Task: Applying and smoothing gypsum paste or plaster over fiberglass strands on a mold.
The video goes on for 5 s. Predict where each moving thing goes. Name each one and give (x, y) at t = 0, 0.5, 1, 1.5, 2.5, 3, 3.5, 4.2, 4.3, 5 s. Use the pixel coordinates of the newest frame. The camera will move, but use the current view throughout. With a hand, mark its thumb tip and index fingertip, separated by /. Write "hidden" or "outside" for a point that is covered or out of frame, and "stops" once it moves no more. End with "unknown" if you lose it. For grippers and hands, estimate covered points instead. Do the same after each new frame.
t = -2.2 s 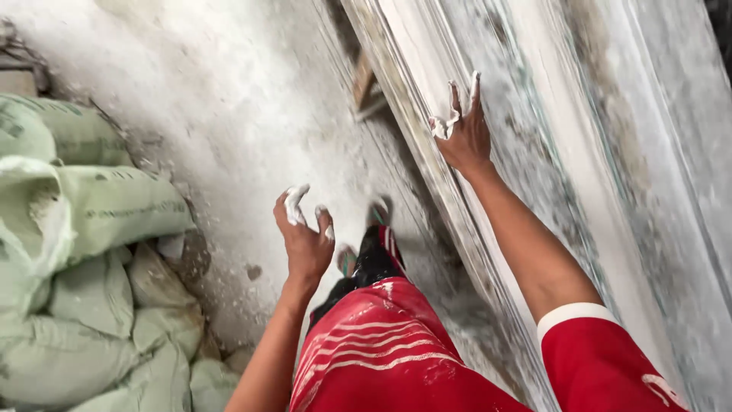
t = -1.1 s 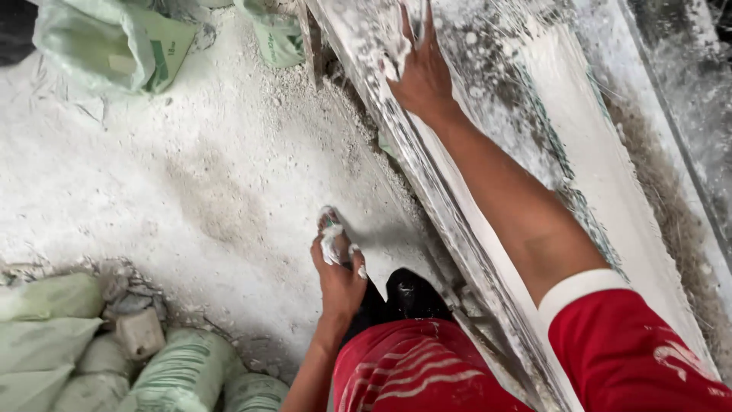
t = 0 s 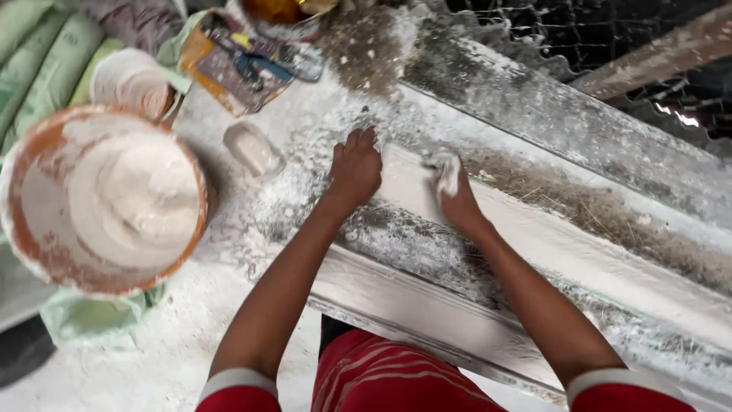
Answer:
left hand: (371, 166)/(370, 156) (353, 156)/(364, 155) (362, 145)/(366, 134) (457, 194)/(478, 190) (723, 307)/outside outside outside outside outside outside
right hand: (435, 169)/(432, 162) (398, 179)/(409, 154) (497, 221)/(533, 211) (534, 255)/(564, 244) outside outside outside outside outside outside

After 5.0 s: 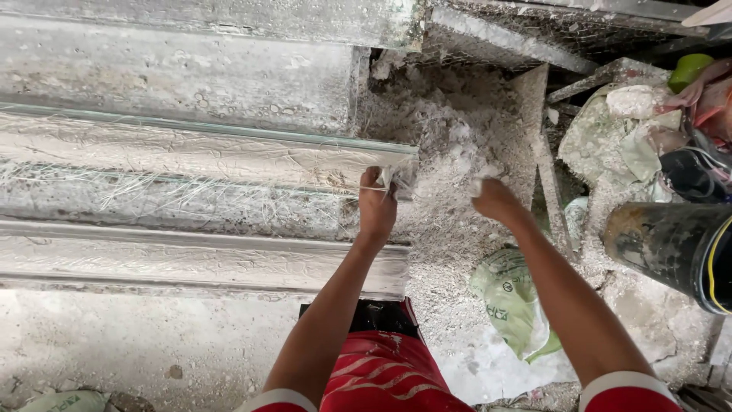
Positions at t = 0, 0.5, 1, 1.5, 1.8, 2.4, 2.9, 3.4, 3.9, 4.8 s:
left hand: (396, 180)/(395, 174) (345, 185)/(330, 176) (217, 183)/(211, 161) (405, 207)/(398, 180) (397, 205)/(397, 179) (392, 218)/(388, 226) (396, 213)/(396, 220) (372, 213)/(366, 211) (269, 190)/(271, 193) (30, 162)/(32, 158)
right hand: (471, 200)/(472, 181) (409, 197)/(400, 164) (410, 188)/(407, 166) (424, 179)/(432, 164) (417, 180)/(423, 143) (425, 185)/(404, 161) (424, 185)/(405, 159) (381, 175)/(350, 157) (267, 162)/(233, 143) (21, 142)/outside

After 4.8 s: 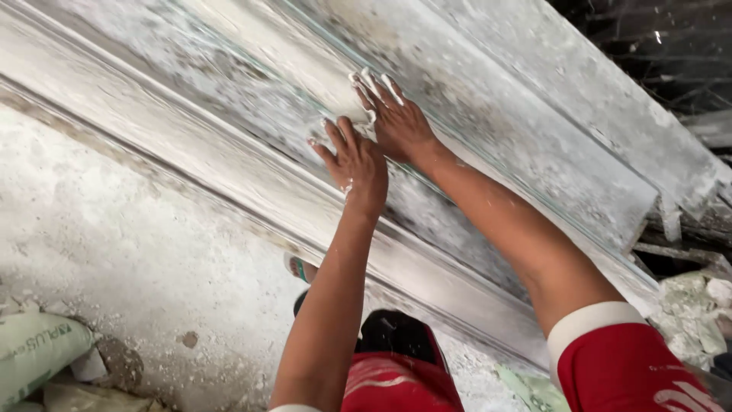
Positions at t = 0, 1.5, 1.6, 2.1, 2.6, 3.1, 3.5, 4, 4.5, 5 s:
left hand: (371, 150)/(359, 141) outside outside outside outside outside outside (234, 303)/(197, 279) (498, 357)/(482, 334) (518, 368)/(502, 346)
right hand: (368, 127)/(358, 82) outside outside outside outside outside (250, 57)/(278, 22) (450, 193)/(475, 161) (584, 295)/(606, 267) (656, 280)/(646, 282)

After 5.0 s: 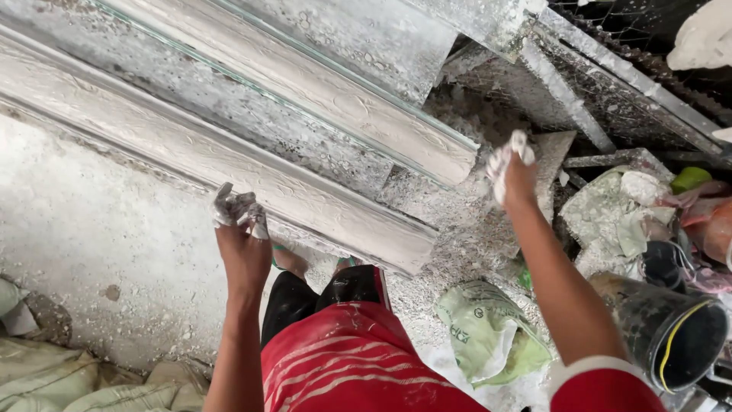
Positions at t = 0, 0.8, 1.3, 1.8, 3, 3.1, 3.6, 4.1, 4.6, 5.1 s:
left hand: (258, 208)/(232, 183) (173, 208)/(143, 187) outside outside outside outside outside outside outside outside
right hand: (507, 146)/(500, 152) (357, 129)/(355, 95) outside outside outside outside outside outside outside outside

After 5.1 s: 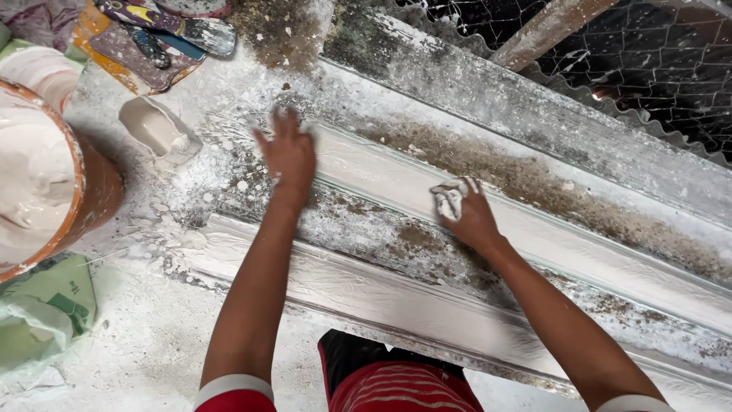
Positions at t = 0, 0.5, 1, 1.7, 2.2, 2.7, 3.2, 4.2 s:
left hand: (308, 138)/(303, 153) (340, 157)/(332, 149) (400, 192)/(383, 201) (247, 161)/(234, 157) (396, 221)/(385, 204) (526, 260)/(508, 249) (645, 295)/(643, 280) (704, 303)/(698, 278)
right hand: (442, 206)/(436, 190) (461, 223)/(464, 189) (505, 239)/(517, 207) (307, 180)/(326, 137) (451, 225)/(477, 197) (603, 286)/(625, 262) outside outside

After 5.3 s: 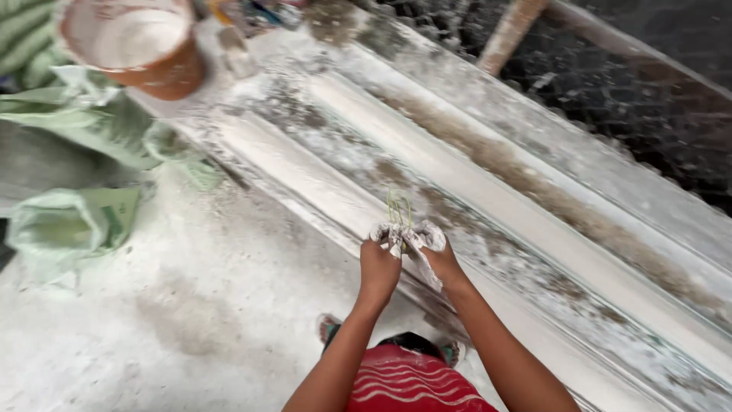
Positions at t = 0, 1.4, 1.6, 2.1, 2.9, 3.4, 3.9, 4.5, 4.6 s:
yellow string loop: (404, 214) (312, 70) (301, 62) (311, 73) stops
yellow string loop: (396, 212) (222, 130) (217, 126) (228, 124) (238, 128) (259, 138) (253, 131) stops
left hand: (398, 242)/(402, 232) (209, 153)/(203, 143) (203, 150)/(196, 128) (224, 136)/(227, 123) (233, 130)/(227, 136) (245, 142)/(239, 134) (237, 149)/(238, 136) (241, 160)/(245, 159) (250, 165)/(250, 168)
right hand: (415, 246)/(413, 232) (321, 71)/(320, 73) (305, 65)/(302, 58) (237, 133)/(243, 126) (255, 139)/(260, 134) (280, 153)/(295, 150) (267, 154)/(277, 140) (314, 188)/(323, 180) (327, 191)/(332, 180)

